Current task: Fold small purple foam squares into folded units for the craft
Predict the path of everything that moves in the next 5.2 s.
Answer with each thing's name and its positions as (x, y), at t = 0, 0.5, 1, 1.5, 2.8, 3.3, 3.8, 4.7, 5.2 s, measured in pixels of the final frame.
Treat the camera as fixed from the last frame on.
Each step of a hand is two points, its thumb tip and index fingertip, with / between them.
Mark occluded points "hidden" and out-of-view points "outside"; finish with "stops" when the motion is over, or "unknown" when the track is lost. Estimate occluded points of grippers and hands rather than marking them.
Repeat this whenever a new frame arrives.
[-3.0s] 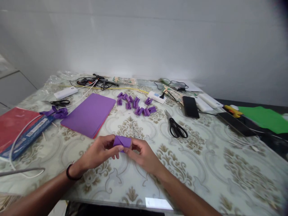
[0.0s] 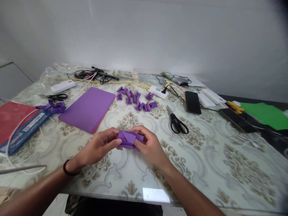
purple foam square with creased folds: (128, 139) (122, 149) (127, 141) (126, 140) (125, 146) (123, 144) (124, 143) (123, 145) (122, 148)
left hand: (123, 139)/(125, 139) (122, 139)/(126, 137) (124, 149)/(122, 136) (117, 138)/(123, 136) (122, 143)/(121, 141) (120, 139)/(115, 143) (123, 140)/(114, 142) (126, 142)/(118, 146) (125, 143)/(119, 148)
right hand: (131, 138)/(129, 133) (130, 146)/(120, 145) (132, 141)/(126, 136) (131, 141)/(125, 134) (126, 141)/(128, 141) (126, 138)/(131, 142) (126, 137)/(133, 137) (125, 138)/(130, 131) (123, 140)/(129, 132)

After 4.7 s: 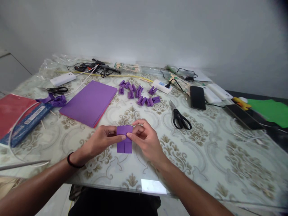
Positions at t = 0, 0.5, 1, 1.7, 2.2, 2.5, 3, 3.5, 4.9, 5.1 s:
purple foam square with creased folds: (125, 139) (123, 143) (125, 141) (126, 141) (124, 143) (124, 143) (123, 143) (121, 143) (120, 143) (128, 128)
left hand: (128, 137)/(119, 141) (126, 138)/(120, 143) (123, 132)/(113, 143) (121, 131)/(119, 144) (123, 134)/(107, 141) (121, 133)/(109, 141) (125, 136)/(115, 144) (124, 136)/(116, 145) (122, 131)/(115, 143) (112, 118)/(118, 126)
right hand: (127, 132)/(132, 126) (125, 135)/(130, 127) (127, 132)/(131, 126) (126, 133)/(129, 139) (126, 134)/(133, 143) (126, 133)/(134, 143) (127, 133)/(135, 142) (126, 134)/(134, 142) (126, 136)/(132, 142) (134, 130)/(135, 132)

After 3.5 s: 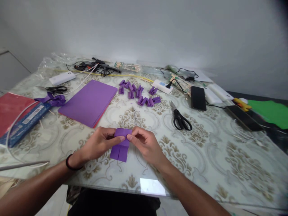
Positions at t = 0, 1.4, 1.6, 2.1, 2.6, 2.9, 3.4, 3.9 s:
purple foam square with creased folds: (121, 145) (120, 144) (128, 129) (121, 130) (124, 131) (124, 130) (125, 129) (124, 127)
left hand: (124, 138)/(116, 146) (123, 132)/(115, 144) (112, 119)/(118, 126) (124, 133)/(123, 139) (124, 134)/(123, 139) (124, 131)/(123, 138) (122, 129)/(124, 131) (118, 126)/(118, 127)
right hand: (126, 135)/(134, 143) (126, 137)/(132, 143) (135, 131)/(135, 133) (134, 135)/(127, 132) (132, 131)/(132, 123) (134, 129)/(133, 122) (135, 128)/(136, 131) (137, 126)/(139, 132)

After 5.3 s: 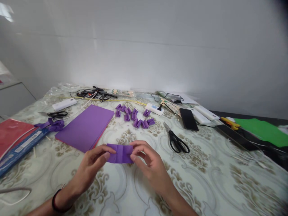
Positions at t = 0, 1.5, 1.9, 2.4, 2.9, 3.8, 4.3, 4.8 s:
purple foam square with creased folds: (120, 154) (121, 162) (118, 164) (120, 159) (119, 160) (120, 158) (132, 164) (132, 176)
left hand: (110, 153)/(114, 154) (119, 159)/(122, 155) (116, 155)/(121, 147) (114, 156)/(116, 154) (117, 158)/(122, 156) (117, 158)/(120, 155) (121, 170)/(126, 156) (130, 168)/(134, 165)
right hand: (131, 155)/(132, 154) (130, 157)/(125, 159) (123, 166)/(121, 156) (127, 162)/(128, 156) (125, 165)/(122, 163) (127, 160)/(124, 159) (133, 164)/(127, 154) (129, 165)/(124, 156)

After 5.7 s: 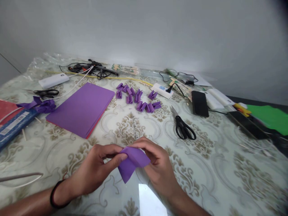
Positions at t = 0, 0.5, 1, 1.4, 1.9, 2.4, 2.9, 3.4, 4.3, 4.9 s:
purple foam square with creased folds: (132, 161) (124, 152) (125, 154) (127, 150) (126, 151) (124, 157) (124, 163) (123, 158) (113, 154) (120, 154)
left hand: (127, 154)/(130, 159) (123, 148)/(123, 148) (123, 147)/(123, 150) (124, 151)/(123, 151) (122, 147)/(118, 154) (121, 149)/(120, 156) (122, 152)/(123, 161) (122, 150)/(124, 154) (118, 142)/(118, 149) (121, 149)/(122, 149)
right hand: (134, 153)/(127, 150) (128, 147)/(128, 151) (130, 145)/(131, 153) (130, 142)/(131, 148) (129, 144)/(130, 150) (126, 148)/(126, 153) (126, 150)/(125, 155) (127, 148)/(127, 152) (135, 144)/(136, 150) (127, 146)/(127, 151)

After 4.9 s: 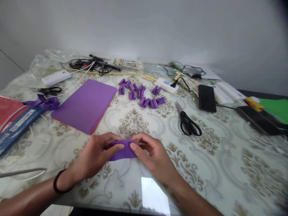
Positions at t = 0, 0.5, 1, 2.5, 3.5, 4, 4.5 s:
purple foam square with creased folds: (124, 150) (126, 153) (126, 156) (125, 167) (132, 156) (129, 145) (127, 144)
left hand: (124, 145)/(125, 145) (123, 144)/(126, 150) (126, 147)/(128, 152) (128, 152)/(126, 157) (127, 155)/(124, 158) (126, 146)/(125, 150) (126, 143)/(126, 149)
right hand: (130, 142)/(131, 147) (132, 143)/(132, 149) (132, 148)/(132, 152) (130, 153)/(132, 162) (135, 139)/(128, 146) (131, 144)/(134, 153) (130, 144)/(132, 150)

